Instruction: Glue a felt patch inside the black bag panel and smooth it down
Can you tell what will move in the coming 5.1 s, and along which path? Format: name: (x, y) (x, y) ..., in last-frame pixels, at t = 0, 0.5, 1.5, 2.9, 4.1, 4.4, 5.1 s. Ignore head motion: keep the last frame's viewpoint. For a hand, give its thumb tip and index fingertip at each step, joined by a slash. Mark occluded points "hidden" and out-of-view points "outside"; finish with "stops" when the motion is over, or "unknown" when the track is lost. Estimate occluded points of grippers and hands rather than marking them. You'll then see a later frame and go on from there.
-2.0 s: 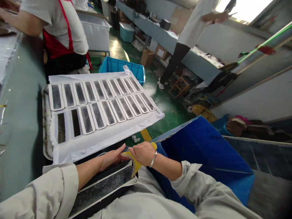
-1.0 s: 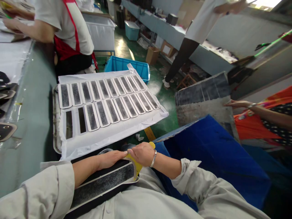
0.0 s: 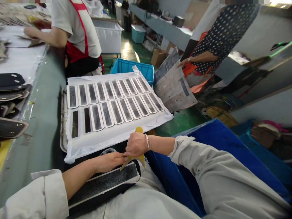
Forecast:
yellow plastic scraper: (139, 152) (146, 157) (154, 169) (149, 179) (146, 178) (145, 179) (136, 178)
black bag with gray felt base: (105, 184) (110, 186) (109, 185) (99, 192) (96, 190) (95, 190) (92, 191)
left hand: (130, 158)/(129, 166) (138, 160)/(135, 168) (136, 163)/(139, 161) (131, 178)/(140, 156) (128, 180)/(140, 160) (130, 192)/(138, 160) (128, 184)/(129, 156)
right hand: (124, 155)/(131, 151) (130, 156)/(138, 154) (149, 155)/(153, 163) (147, 182)/(147, 178) (143, 178)/(143, 179) (142, 179)/(143, 179) (132, 178)/(134, 177)

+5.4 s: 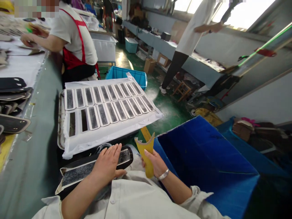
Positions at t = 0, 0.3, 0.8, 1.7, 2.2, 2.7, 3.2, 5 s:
yellow plastic scraper: (146, 153) (145, 140) (141, 139) (136, 135) (109, 153) (91, 157) (68, 159) (74, 156)
black bag with gray felt base: (95, 168) (96, 168) (95, 168) (99, 165) (91, 170) (93, 169) (91, 168) (97, 161)
left hand: (122, 167)/(121, 146) (125, 165)/(123, 146) (124, 160)/(122, 145) (129, 165)/(126, 144) (32, 178)/(52, 161) (37, 182)/(69, 166) (32, 182)/(68, 163) (58, 179)/(64, 168)
right hand: (143, 151)/(142, 152) (139, 137)/(139, 140) (136, 138)/(133, 140) (126, 132)/(126, 135) (105, 155)/(110, 153) (80, 152)/(92, 152) (46, 163)/(65, 158) (51, 165)/(68, 159)

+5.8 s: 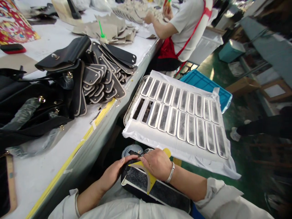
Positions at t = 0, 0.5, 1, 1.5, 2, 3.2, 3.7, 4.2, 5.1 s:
yellow plastic scraper: (151, 170) (153, 171) (154, 172) (164, 171) (158, 159) (142, 159) (144, 151) (137, 159) outside
black bag with gray felt base: (155, 187) (157, 190) (158, 189) (159, 194) (151, 190) (143, 191) (142, 187) (144, 190) (156, 202)
left hand: (124, 157)/(136, 158) (131, 165)/(139, 159) (133, 164)/(140, 158) (131, 156)/(142, 160) (128, 155)/(139, 158) (125, 160)/(136, 161) (126, 159)/(135, 159) (131, 161)/(139, 161) (115, 169)/(129, 161)
right hand: (140, 158)/(146, 163) (143, 160)/(148, 164) (143, 160)/(148, 164) (158, 150)/(159, 164) (162, 132)/(154, 150) (150, 139)/(140, 152) (152, 134)/(143, 147) (148, 138)/(140, 153) outside

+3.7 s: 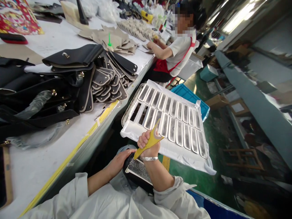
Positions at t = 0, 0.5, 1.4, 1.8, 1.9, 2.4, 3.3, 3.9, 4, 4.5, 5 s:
yellow plastic scraper: (150, 142) (144, 148) outside (142, 199) (136, 206) (132, 205) (122, 186) (128, 181) (128, 180) (131, 182) (133, 186)
black bag with gray felt base: (145, 174) (147, 176) (156, 186) (157, 183) (157, 182) (158, 186) (158, 181) (160, 177) (161, 178) (160, 178) (160, 180)
left hand: (131, 151)/(138, 153) (136, 153)/(141, 154) (124, 158)/(133, 154) (131, 156)/(139, 155) (131, 155)/(139, 154) (126, 163)/(133, 156) (119, 154)/(135, 152) (130, 156)/(138, 152) (132, 156)/(138, 152) (134, 156)/(138, 152) (136, 159)/(137, 155)
right hand: (156, 129)/(149, 140) (154, 132)/(147, 144) outside/(146, 215) (141, 207)/(138, 206) (136, 212)/(131, 209) (131, 213)/(128, 210) (126, 183)/(117, 192) (131, 180)/(120, 188) (131, 180)/(120, 188) (133, 180)/(123, 188) (134, 182)/(127, 193)

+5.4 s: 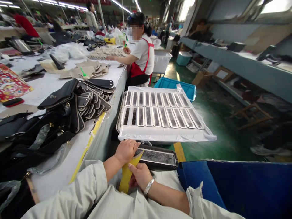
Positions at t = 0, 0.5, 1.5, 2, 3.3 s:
yellow plastic scraper: (129, 170) (132, 170) (168, 148) hidden (152, 134)
black bag with gray felt base: (154, 158) (153, 161) (147, 156) (150, 158) (147, 156)
left hand: (140, 143)/(138, 147) (132, 138)/(134, 142) (126, 148)/(130, 142) (128, 146)/(132, 142) (130, 142)/(134, 142)
right hand: (126, 163)/(129, 172) (131, 166)/(131, 176) (164, 143)/(165, 142) unknown

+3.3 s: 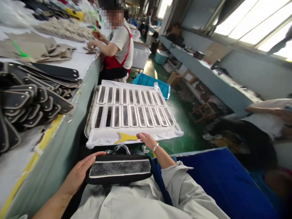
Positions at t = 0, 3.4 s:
left hand: (98, 156)/(104, 153) outside
right hand: (141, 135)/(137, 137) outside

